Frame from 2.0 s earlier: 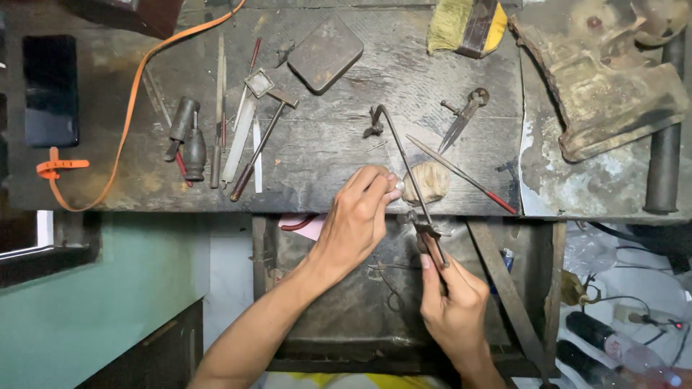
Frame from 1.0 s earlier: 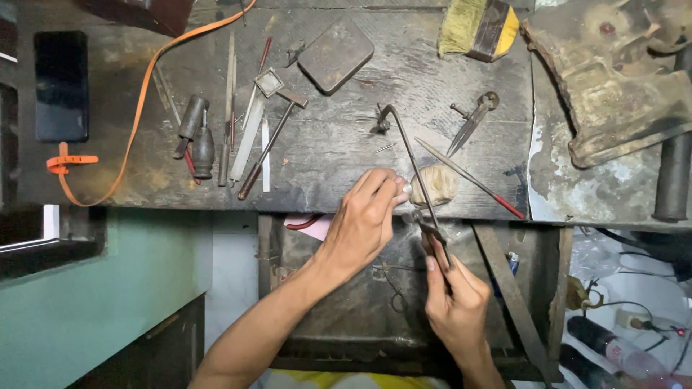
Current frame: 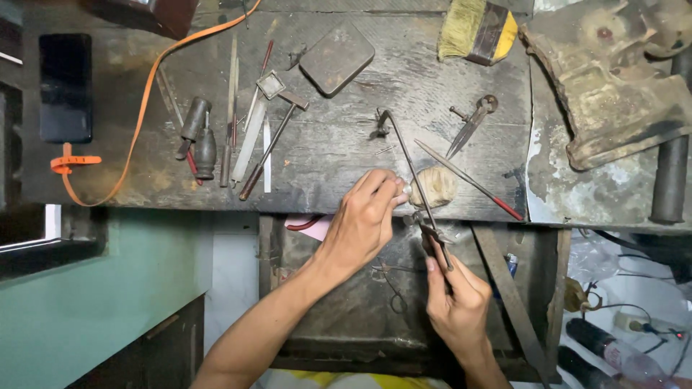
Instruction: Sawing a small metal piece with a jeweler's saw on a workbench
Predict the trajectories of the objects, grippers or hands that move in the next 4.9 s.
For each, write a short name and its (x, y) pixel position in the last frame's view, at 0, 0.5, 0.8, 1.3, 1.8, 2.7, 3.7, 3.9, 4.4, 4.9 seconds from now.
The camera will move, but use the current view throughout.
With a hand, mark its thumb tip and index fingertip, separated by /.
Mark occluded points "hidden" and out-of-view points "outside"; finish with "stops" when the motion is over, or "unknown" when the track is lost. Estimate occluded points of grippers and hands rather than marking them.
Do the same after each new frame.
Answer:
jeweler's saw with wooden handle: (424, 197) (427, 201) (431, 203) (433, 220) (421, 188) (434, 220) (452, 225) (478, 217) (519, 219) (520, 219)
left hand: (394, 194)/(398, 194) (392, 194)/(396, 195) (395, 192)/(397, 195) (394, 193)/(395, 198) (395, 191)/(395, 194) (392, 193)/(394, 197) (393, 193)/(395, 196) (404, 194)/(405, 191) (412, 200)/(408, 177) (406, 195)/(405, 169)
right hand: (432, 263)/(431, 238) (433, 266)/(435, 244) (433, 269)/(436, 246) (437, 287)/(438, 265) (428, 257)/(429, 235) (437, 285)/(438, 260) (444, 296)/(452, 275) (458, 286)/(463, 269) (478, 280)/(487, 265) (479, 281)/(488, 265)

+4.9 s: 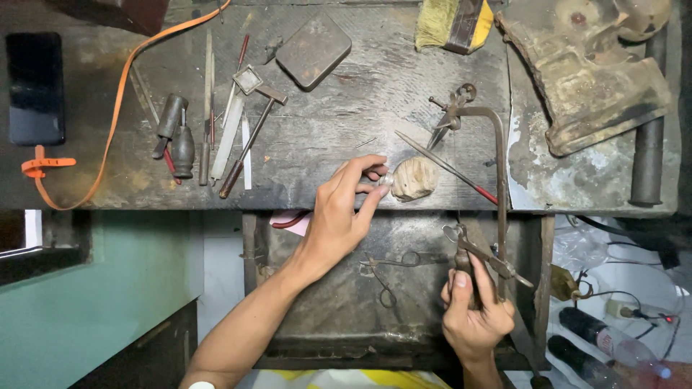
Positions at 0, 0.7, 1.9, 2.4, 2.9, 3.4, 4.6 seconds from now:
jeweler's saw with wooden handle: (501, 210) (501, 207) (458, 220) (403, 234) (472, 217) (476, 212) (424, 201)
small silver ring: (386, 180) (359, 177) (359, 177) (359, 177) (359, 177) (390, 176) (397, 182)
flat silver file: (228, 137) (228, 137) (212, 130) (359, 224) (288, 163) stops
left hand: (385, 188)/(382, 162) (347, 186)/(347, 170) (218, 164)/(208, 162) (343, 257)/(349, 251) (341, 190)/(371, 160) (388, 180)/(389, 169) (390, 189)/(394, 182)
right hand: (462, 273)/(471, 257) (464, 276)/(475, 260) (420, 296)/(449, 263) (400, 304)/(415, 278) (436, 288)/(461, 256) (432, 292)/(465, 251) (406, 271)/(412, 246)

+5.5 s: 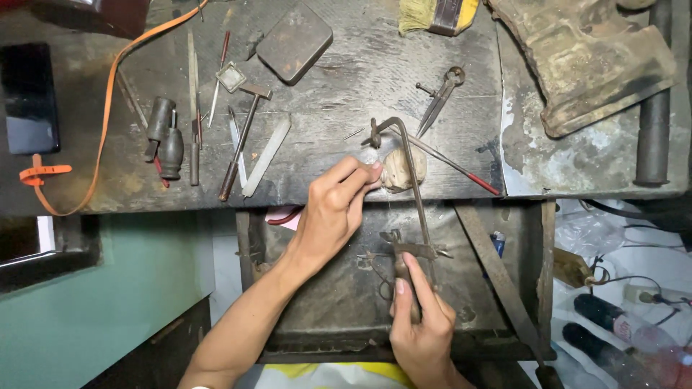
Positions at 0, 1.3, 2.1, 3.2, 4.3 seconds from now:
jeweler's saw with wooden handle: (419, 210) (420, 211) (415, 187) (488, 195) (471, 199)
left hand: (375, 176)/(370, 188) (372, 177)/(375, 181) (372, 176)/(372, 184) (371, 174)/(371, 167) (375, 177)/(367, 157)
right hand: (401, 285)/(406, 256) (400, 285)/(406, 256) (394, 263)/(400, 232) (443, 268)/(453, 244) (434, 272)/(450, 247)

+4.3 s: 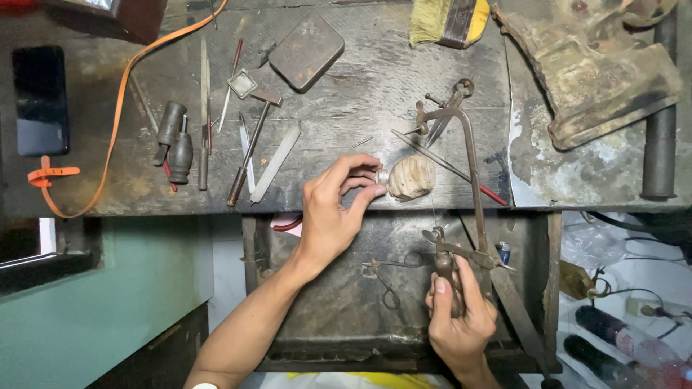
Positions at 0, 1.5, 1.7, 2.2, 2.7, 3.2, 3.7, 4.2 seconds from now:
jeweler's saw with wooden handle: (477, 210) (428, 206) (428, 208) (431, 202) (432, 217) (426, 192) (434, 214) (426, 186)
left hand: (384, 185)/(376, 165) (383, 190)/(385, 190) stops
right hand: (440, 281)/(455, 257) (406, 280)/(415, 254) (405, 284)/(412, 257) (413, 282)/(417, 252) (420, 302)/(423, 271) (415, 274)/(416, 243) (430, 304)/(430, 271) (417, 271)/(416, 240)

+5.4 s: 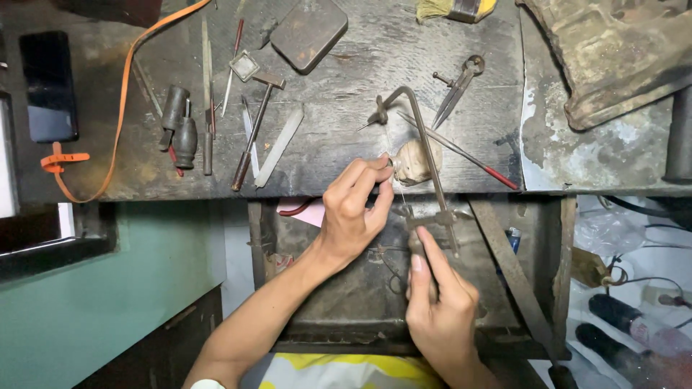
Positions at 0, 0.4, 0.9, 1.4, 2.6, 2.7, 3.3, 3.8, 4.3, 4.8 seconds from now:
jeweler's saw with wooden handle: (435, 176) (431, 182) (434, 182) (437, 201) (434, 203) (432, 190) (433, 189) (434, 205) (429, 204) (432, 195)
right hand: (418, 261)/(420, 230) (417, 271)/(419, 236) (419, 269)/(422, 235) (423, 290)/(427, 259) (416, 290)/(422, 260) (414, 274)/(419, 243) (411, 272)/(417, 241) (414, 289)/(419, 259) (404, 286)/(411, 257) (404, 279)/(413, 246)

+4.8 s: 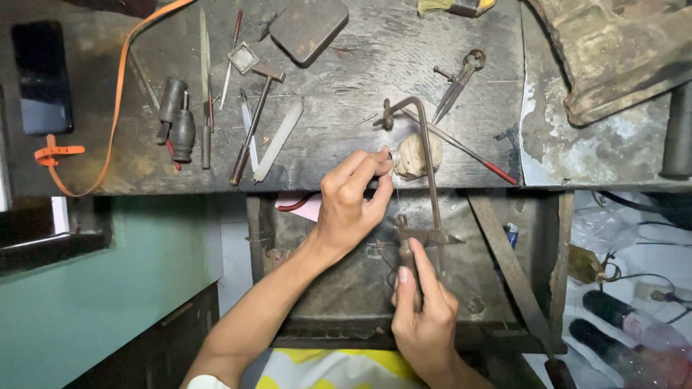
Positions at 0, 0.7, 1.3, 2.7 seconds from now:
right hand: (404, 275)/(413, 242) (420, 287)/(426, 253) (415, 284)/(421, 249) (426, 289)/(433, 256)

